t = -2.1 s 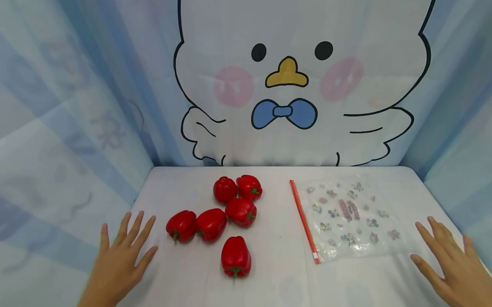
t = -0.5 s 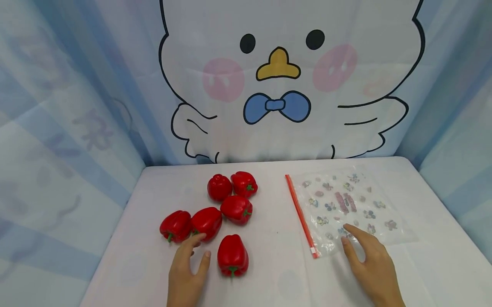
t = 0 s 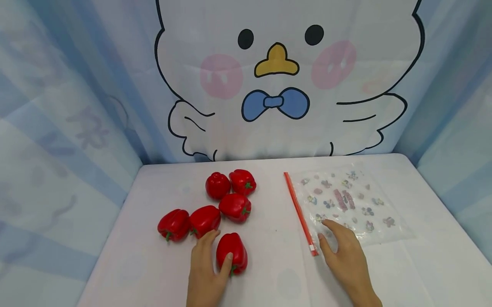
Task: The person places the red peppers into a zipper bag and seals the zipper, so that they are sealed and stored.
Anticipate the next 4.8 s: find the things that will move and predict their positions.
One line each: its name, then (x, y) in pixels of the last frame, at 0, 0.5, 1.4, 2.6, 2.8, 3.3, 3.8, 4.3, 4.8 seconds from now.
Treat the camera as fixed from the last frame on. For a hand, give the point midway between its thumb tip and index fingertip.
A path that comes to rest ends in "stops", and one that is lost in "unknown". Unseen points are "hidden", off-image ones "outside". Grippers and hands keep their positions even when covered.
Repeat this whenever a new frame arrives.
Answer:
red bell pepper: (231, 253) (231, 253) (233, 252) (255, 237) (262, 232) (276, 216) (285, 209) (292, 209) (292, 205)
left hand: (227, 240) (231, 241) (240, 250) (261, 233) (266, 227) (278, 211) (287, 201) (296, 204) (297, 203)
right hand: (321, 228) (308, 227) (311, 229) (320, 227) (321, 226) (322, 224) stops

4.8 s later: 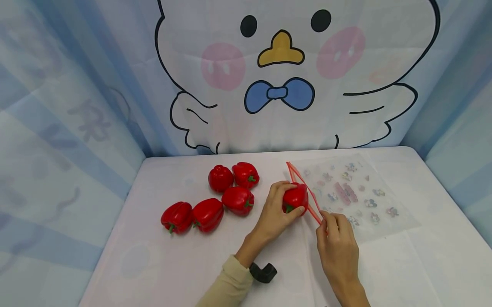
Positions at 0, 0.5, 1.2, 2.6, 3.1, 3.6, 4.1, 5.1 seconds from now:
red bell pepper: (295, 199) (297, 197) (294, 195) (298, 193) (305, 191) (310, 190) (317, 189) (335, 185)
left hand: (300, 197) (302, 196) (295, 191) (296, 192) (302, 190) (306, 189) (313, 188) (331, 184)

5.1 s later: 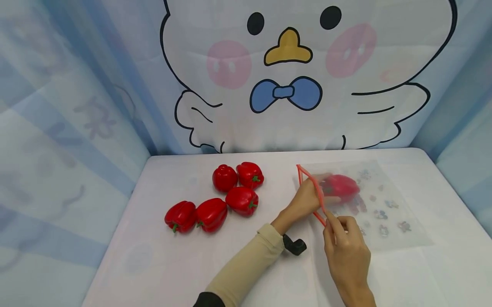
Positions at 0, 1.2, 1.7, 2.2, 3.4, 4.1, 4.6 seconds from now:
red bell pepper: (341, 188) (360, 187) (367, 186) stops
left hand: (337, 186) (354, 186) (363, 185) (365, 185) (343, 188) (323, 189) (309, 196)

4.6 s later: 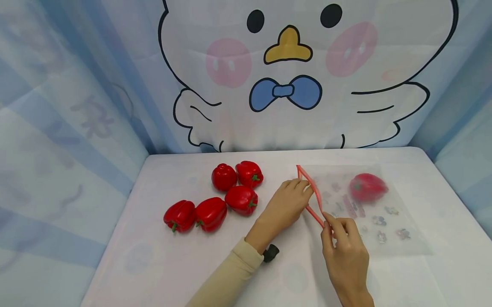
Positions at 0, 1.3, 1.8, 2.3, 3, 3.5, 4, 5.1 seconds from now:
red bell pepper: (224, 177) (224, 177) (224, 177) (226, 176) (219, 174) (218, 166) (235, 162) (272, 174)
left hand: (308, 195) (240, 164) (228, 166) (229, 169) (222, 165) (213, 157) (227, 153) (264, 165)

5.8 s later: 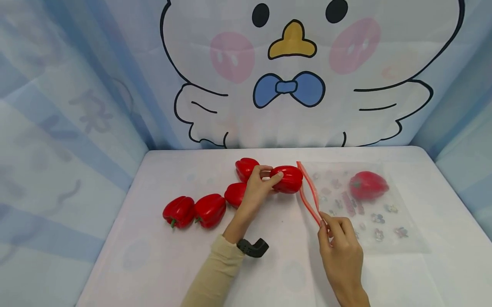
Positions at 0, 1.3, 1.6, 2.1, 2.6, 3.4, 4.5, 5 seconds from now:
red bell pepper: (286, 179) (297, 188) (304, 188) (316, 187) (329, 189) (340, 188) (348, 189) (348, 189)
left hand: (278, 172) (288, 179) (297, 179) (308, 182) (322, 184) (335, 182) (340, 187) (340, 188)

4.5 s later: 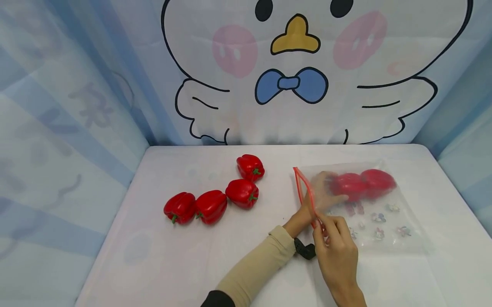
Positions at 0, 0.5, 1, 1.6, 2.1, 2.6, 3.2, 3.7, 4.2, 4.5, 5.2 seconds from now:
left hand: (342, 185) (341, 185) (341, 185) (343, 182) (342, 183) (337, 187) (312, 193) (299, 194) (279, 188) (264, 185) (247, 190)

